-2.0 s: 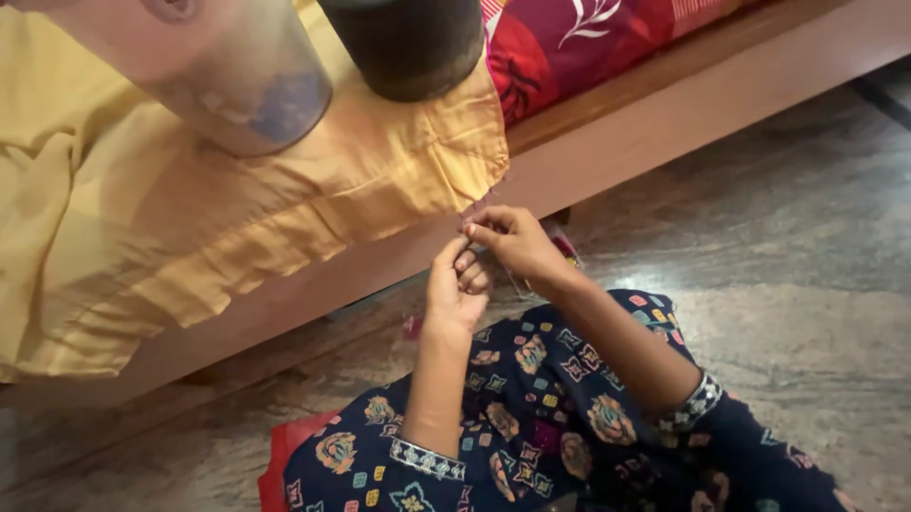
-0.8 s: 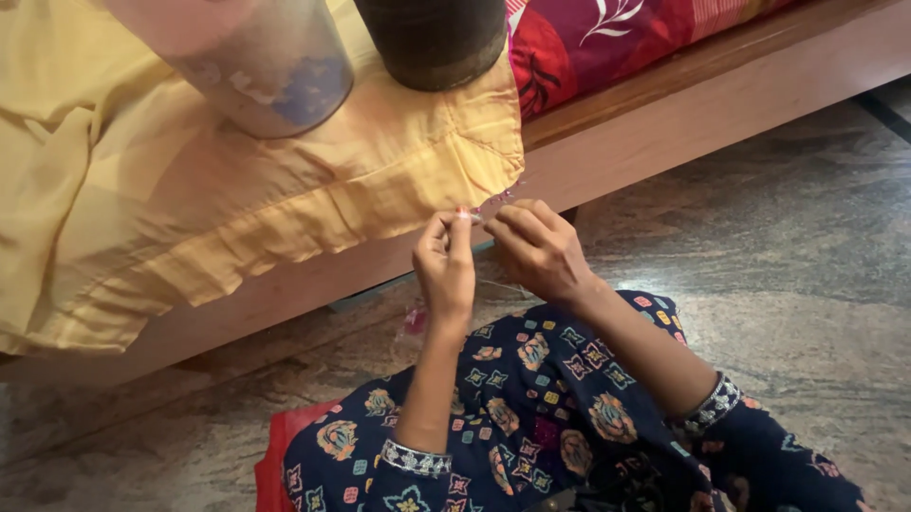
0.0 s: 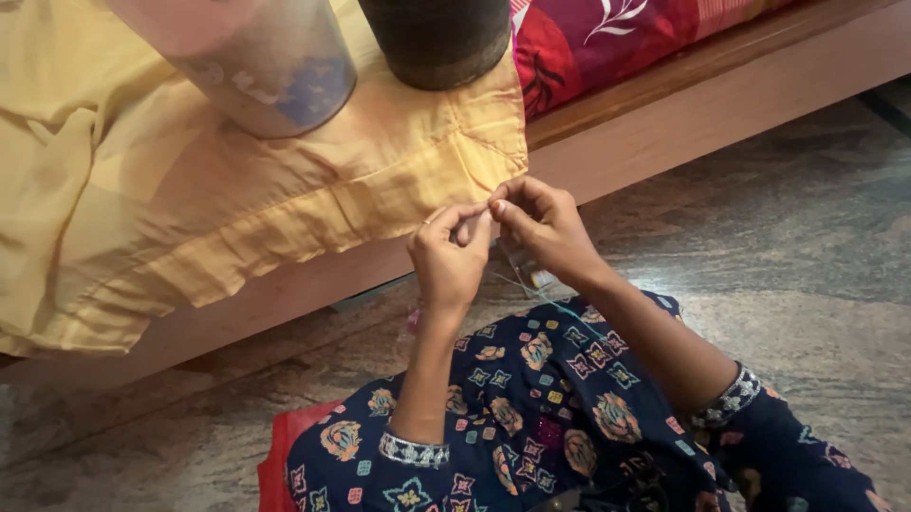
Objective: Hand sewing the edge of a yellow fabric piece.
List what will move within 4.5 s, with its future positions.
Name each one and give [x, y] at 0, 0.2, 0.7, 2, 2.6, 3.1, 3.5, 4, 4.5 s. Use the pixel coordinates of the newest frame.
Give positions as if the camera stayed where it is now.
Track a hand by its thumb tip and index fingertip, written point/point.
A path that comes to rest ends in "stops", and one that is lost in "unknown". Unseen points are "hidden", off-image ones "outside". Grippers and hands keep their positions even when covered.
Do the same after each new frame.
needle with teal thread: [512, 273] [509, 271] [510, 276] [484, 220] [492, 218] [505, 244] [495, 239] [503, 272] [498, 260]
left hand: [485, 212]/[480, 206] [483, 214]/[483, 201] [479, 208]/[479, 205] [472, 240]/[467, 244] [481, 221]/[489, 218] [479, 218]/[484, 217] [483, 223]/[487, 221] [466, 188]/[484, 206] [482, 202]/[490, 203]
right hand: [498, 203]/[495, 207] [499, 201]/[494, 203] [498, 222]/[495, 211] [499, 215]/[498, 218] [504, 210]/[497, 212] [491, 231]/[496, 208] [501, 220]/[500, 213] [504, 235]/[489, 216] [498, 214]/[502, 203]

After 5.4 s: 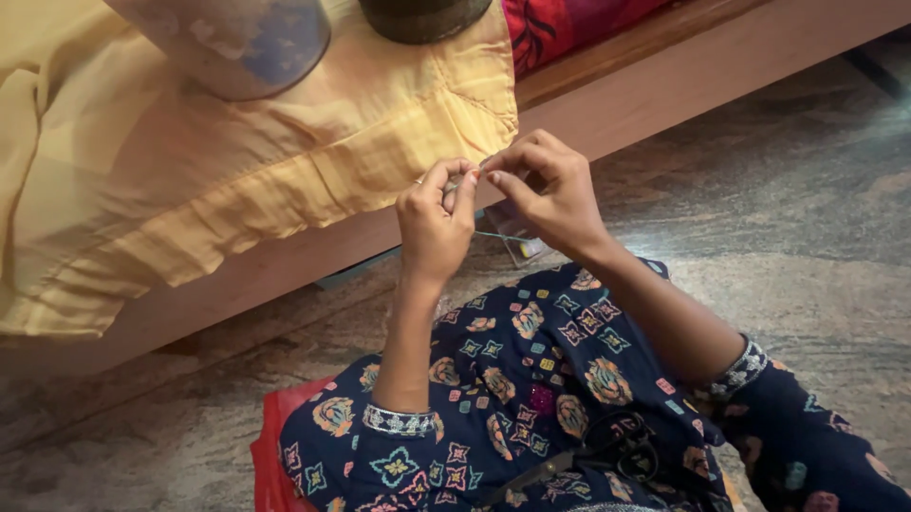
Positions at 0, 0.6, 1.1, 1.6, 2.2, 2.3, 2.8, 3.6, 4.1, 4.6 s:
large metal scissors with black handles: [569, 457] [569, 457] [569, 457] [569, 457] [569, 457] [569, 457] [573, 455] [622, 307] [618, 224] [598, 214]
needle with teal thread: [497, 236] [479, 218] [472, 194] [492, 215] [485, 201] [486, 209] [516, 217] stops
left hand: [471, 172]/[469, 170] [461, 214]/[456, 210] [444, 205]/[444, 205] [472, 214]/[467, 219] [475, 182]/[479, 177] [473, 180]/[478, 177] [481, 190]/[485, 187] [475, 192]/[480, 193] [473, 195]/[475, 196] [475, 198]/[475, 200]
right hand: [495, 177]/[491, 167] [492, 185]/[488, 183] [499, 171]/[489, 183] [485, 175]/[482, 181] [493, 195]/[498, 196] [504, 217]/[514, 208] [629, 452]/[611, 435] [666, 340]/[656, 330] [635, 282]/[664, 258] [620, 265]/[649, 242]

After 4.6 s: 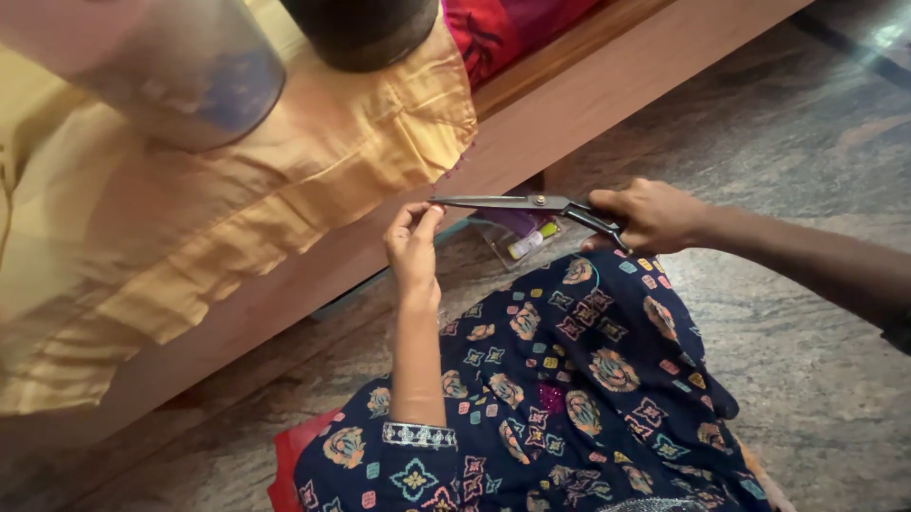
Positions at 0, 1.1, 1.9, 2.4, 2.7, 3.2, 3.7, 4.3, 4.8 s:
large metal scissors with black handles: [548, 205] [600, 424] [595, 418] stops
needle with teal thread: [477, 223] [485, 257] [482, 285] [508, 256] [520, 257] [527, 273] [539, 276] [533, 250] [527, 265]
left hand: [436, 208]/[437, 209] [398, 271]/[386, 249] [427, 314]/[428, 309] [389, 328]/[387, 323] [383, 337]/[382, 333] [390, 337]/[389, 332] [394, 340]/[392, 336] [438, 335]/[434, 323] [518, 353]/[523, 343]
right hand: [584, 250]/[610, 223] [666, 422]/[638, 403] [586, 279]/[577, 274] [630, 199]/[630, 199] [641, 178]/[642, 176] [668, 170]/[666, 171] [709, 165]/[704, 169] [674, 195]/[673, 196] [541, 288]/[540, 280]

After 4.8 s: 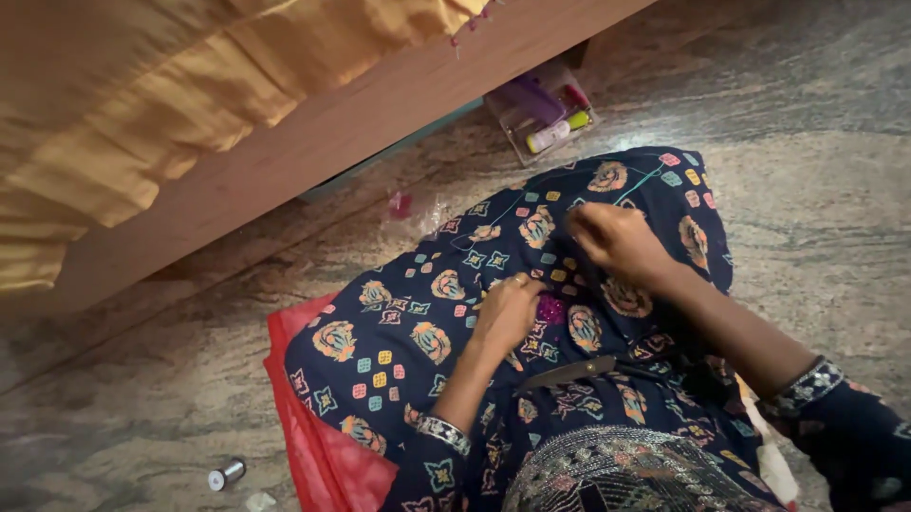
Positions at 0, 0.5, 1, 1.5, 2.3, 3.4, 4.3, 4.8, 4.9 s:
needle with teal thread: [562, 203] [570, 202] [560, 211] [530, 227] [513, 222] [543, 205] [527, 133] [488, 162] [487, 162]
left hand: [536, 298]/[543, 288] [527, 300]/[539, 293] [531, 296]/[530, 293] [508, 225]/[516, 219] [495, 220]/[506, 214] [500, 231]/[501, 224] [445, 143]/[448, 127] [455, 119]/[455, 107] [455, 114]/[456, 107]
right hand: [575, 232]/[576, 223] [584, 234]/[583, 227] [571, 245]/[568, 237] [545, 229]/[540, 221] [527, 228]/[520, 215] [625, 143]/[627, 145] [644, 33]/[639, 14] [518, 77]/[508, 68] [506, 105]/[496, 94]

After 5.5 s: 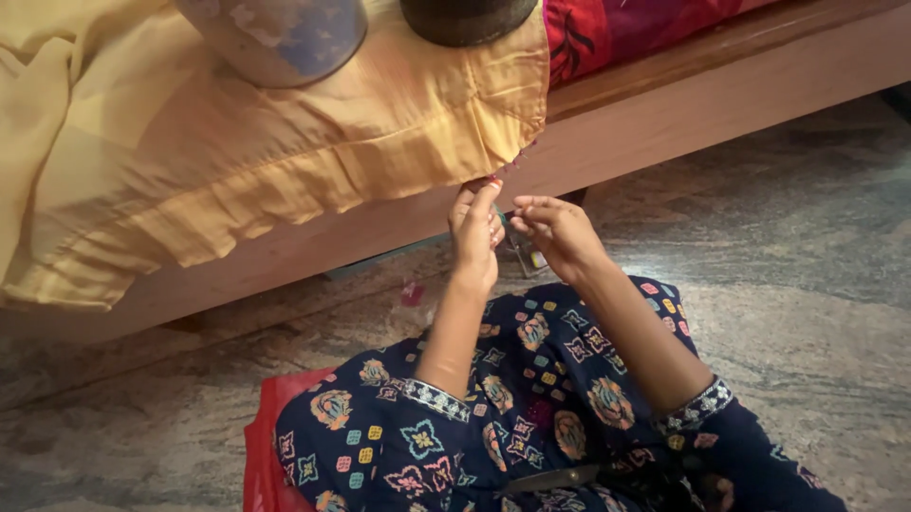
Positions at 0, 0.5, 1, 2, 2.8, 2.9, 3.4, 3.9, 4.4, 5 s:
needle with teal thread: [508, 220] [489, 224] [487, 198] [494, 191] [488, 193] [488, 192] [486, 193] [488, 197] [507, 215] [559, 217]
left hand: [494, 183]/[494, 187] [456, 180]/[457, 181] [475, 181]/[480, 186] [474, 181]/[478, 180] [474, 181]/[478, 181] [474, 181]/[478, 181] [474, 182]/[479, 181] [475, 182]/[479, 177] [479, 220]/[482, 218] [508, 217]/[514, 212]
right hand: [528, 211]/[519, 202] [513, 202]/[511, 197] [491, 199]/[489, 194] [488, 193]/[487, 189] [492, 195]/[490, 189] [492, 195]/[490, 189] [490, 191]/[487, 189] [494, 181]/[500, 160] [539, 231]/[535, 231] [651, 248]/[653, 249]

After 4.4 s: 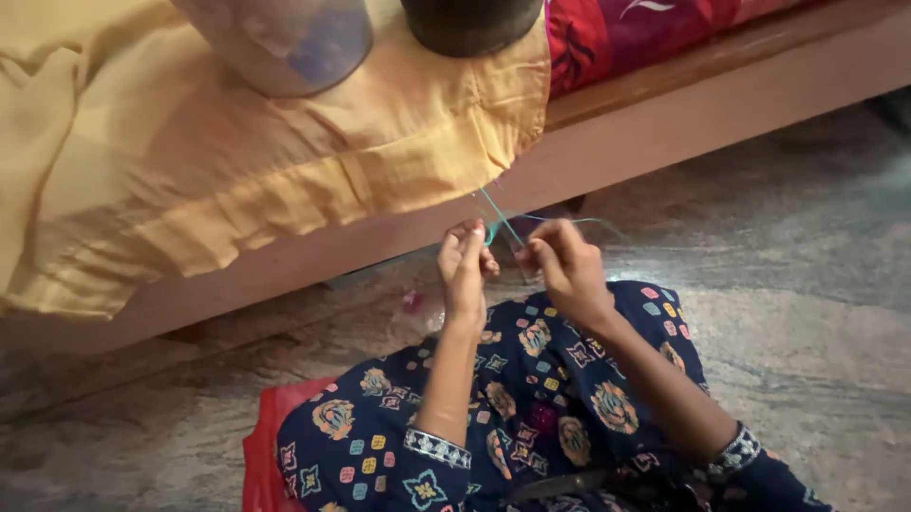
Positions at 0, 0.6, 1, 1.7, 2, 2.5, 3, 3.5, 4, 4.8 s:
needle with teal thread: [505, 223] [557, 224] [560, 221] [563, 228] [566, 231] [564, 235] [566, 241] [564, 242] [557, 241] [498, 220]
left hand: [477, 229]/[481, 226] [506, 225]/[512, 220] [487, 199]/[491, 194] [483, 195]/[487, 191] [484, 196]/[490, 191] [484, 197]/[490, 193] [483, 196]/[488, 190] [480, 197]/[487, 191] [480, 210]/[483, 206] [494, 241]/[484, 240]
right hand: [537, 239]/[534, 240] [648, 254]/[651, 255] [698, 272]/[698, 274] [729, 305]/[735, 306] [750, 321]/[757, 326] [746, 341]/[753, 345] [764, 366]/[770, 371] [772, 380]/[776, 385] [719, 310]/[723, 308] [515, 216]/[508, 209]

